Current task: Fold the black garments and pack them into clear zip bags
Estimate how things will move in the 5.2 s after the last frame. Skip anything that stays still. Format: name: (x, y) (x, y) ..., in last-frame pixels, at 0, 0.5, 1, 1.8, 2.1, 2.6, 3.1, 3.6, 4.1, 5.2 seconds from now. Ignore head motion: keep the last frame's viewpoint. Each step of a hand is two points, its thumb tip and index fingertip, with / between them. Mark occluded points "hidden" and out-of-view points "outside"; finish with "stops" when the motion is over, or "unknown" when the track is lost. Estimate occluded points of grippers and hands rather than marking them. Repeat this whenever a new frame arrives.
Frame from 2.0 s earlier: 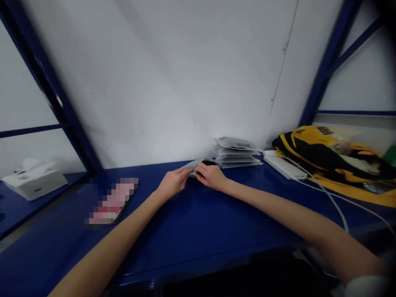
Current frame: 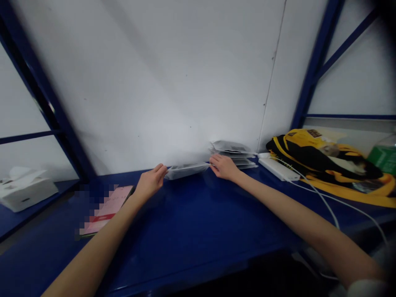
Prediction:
frosted clear zip bag: (187, 167) (194, 179) (194, 165) (227, 146) (226, 144) (191, 174) (188, 173) (172, 176) (187, 168) (191, 171)
left hand: (166, 172)/(166, 174) (185, 193)/(191, 179) (176, 177)/(176, 158) (182, 185)/(177, 180) (182, 183)/(176, 173) (188, 181)/(189, 172) (176, 178)/(177, 173) (191, 184)/(191, 182) (162, 171)/(161, 171) (179, 186)/(184, 186)
right hand: (210, 167)/(209, 165) (200, 185)/(192, 178) (208, 168)/(196, 160) (234, 154)/(226, 147) (235, 150)/(227, 142) (197, 177)/(190, 172) (206, 172)/(205, 172) (197, 181)/(193, 181) (212, 163)/(209, 163) (199, 186)/(196, 180)

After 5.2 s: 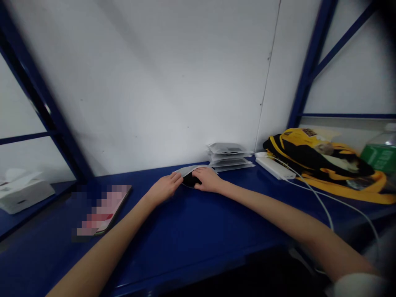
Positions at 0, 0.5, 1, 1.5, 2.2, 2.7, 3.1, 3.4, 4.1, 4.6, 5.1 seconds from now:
black garment: (190, 180) (188, 182) (200, 208) (209, 209) (209, 211) (189, 214) (196, 212) (196, 213) (186, 214) (190, 203) (188, 206)
left hand: (176, 185)/(181, 185) (169, 185)/(176, 182) (171, 183)/(174, 185) (176, 182)/(179, 179) (192, 206)/(205, 201) (147, 204)/(154, 208) (171, 201)/(189, 198) (156, 202)/(169, 209) (150, 196)/(154, 201) (175, 196)/(175, 182) (159, 213)/(163, 205)
right hand: (196, 185)/(193, 180) (200, 179)/(201, 175) (210, 194)/(205, 191) (222, 195)/(209, 191) (213, 179)/(214, 179) (217, 210)/(212, 196) (225, 208)/(221, 195) (228, 203)/(224, 195) (222, 187)/(221, 188) (218, 174)/(217, 172) (225, 205)/(225, 198)

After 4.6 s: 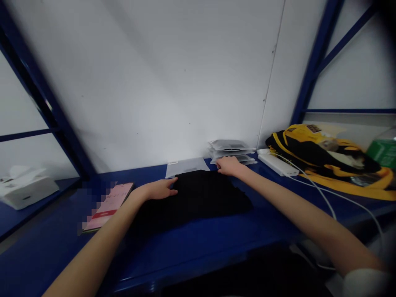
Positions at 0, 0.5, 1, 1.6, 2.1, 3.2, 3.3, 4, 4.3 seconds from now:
black garment: (193, 200) (192, 202) (194, 202) (196, 215) (195, 220) stops
left hand: (178, 192)/(178, 179) (163, 208)/(166, 201) (166, 216)/(171, 208) (168, 236)/(174, 240) (154, 263)/(160, 226) (188, 195)/(179, 183) (188, 196)/(178, 184) (205, 188)/(199, 179) (194, 180)/(188, 171)
right hand: (220, 171)/(219, 169) (229, 201)/(228, 194) (244, 203)/(237, 190) (229, 237)/(237, 234) (201, 196)/(201, 179) (225, 256)/(208, 214) (228, 254)/(212, 216) (235, 160)/(232, 147) (241, 150)/(243, 144)

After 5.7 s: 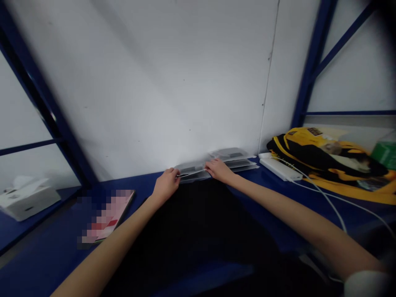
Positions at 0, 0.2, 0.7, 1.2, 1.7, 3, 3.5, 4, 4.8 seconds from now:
frosted clear zip bag: (192, 168) (192, 169) (191, 168) (190, 168) (188, 171) (187, 172) (186, 172) (183, 171) (178, 173)
left hand: (180, 178)/(180, 177) (190, 176)/(190, 174) (199, 172)/(196, 172) (202, 170)/(200, 170) (169, 174)/(168, 174) (171, 179)/(176, 176) (171, 183)/(182, 178) (177, 185)/(180, 169) (177, 184)/(178, 171)
right hand: (206, 170)/(206, 171) (205, 170)/(207, 170) (208, 168)/(208, 168) (209, 167)/(208, 168) (210, 165)/(209, 166) (203, 176)/(202, 175) (197, 175)/(193, 169) (187, 173)/(183, 168) (202, 171)/(197, 171)

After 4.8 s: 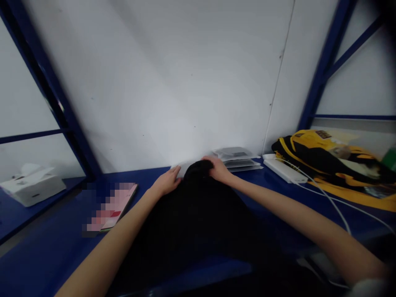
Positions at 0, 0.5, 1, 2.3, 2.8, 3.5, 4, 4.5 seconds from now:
black garment: (199, 174) (235, 191) (232, 196) (233, 209) (206, 205) (207, 204) (210, 206) (210, 206)
left hand: (180, 179)/(181, 167) (184, 185)/(186, 179) (185, 210)/(184, 196) (214, 217)/(224, 204) (174, 212)/(184, 206) (175, 199)/(185, 201) (186, 192)/(188, 181) (188, 194)/(188, 180)
right hand: (207, 168)/(201, 167) (235, 186)/(228, 183) (249, 191)/(239, 192) (230, 208)/(224, 202) (229, 203)/(219, 198) (231, 196)/(225, 191) (231, 178)/(232, 180) (230, 177)/(231, 177)

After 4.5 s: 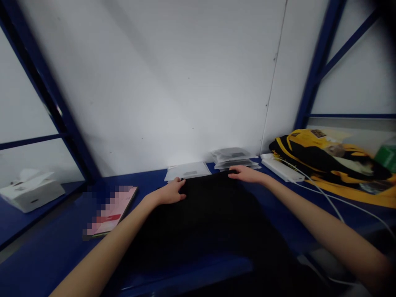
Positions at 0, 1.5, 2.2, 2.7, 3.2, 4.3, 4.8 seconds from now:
black garment: (209, 207) (205, 223) (202, 223) stops
frosted zip bag with black garment inside: (233, 153) (233, 153) (233, 153) (233, 153) (226, 152) (190, 167) (188, 168)
left hand: (187, 196)/(187, 181) (149, 260)/(152, 253) (165, 226)/(166, 216) (216, 271)/(211, 221) (197, 194)/(192, 184) (183, 181)/(173, 182) (175, 177)/(167, 175)
right hand: (229, 177)/(229, 177) (274, 246)/(278, 248) (255, 229)/(246, 223) (239, 165)/(237, 156) (232, 154)/(230, 152) (212, 172)/(212, 169) (209, 168)/(209, 168)

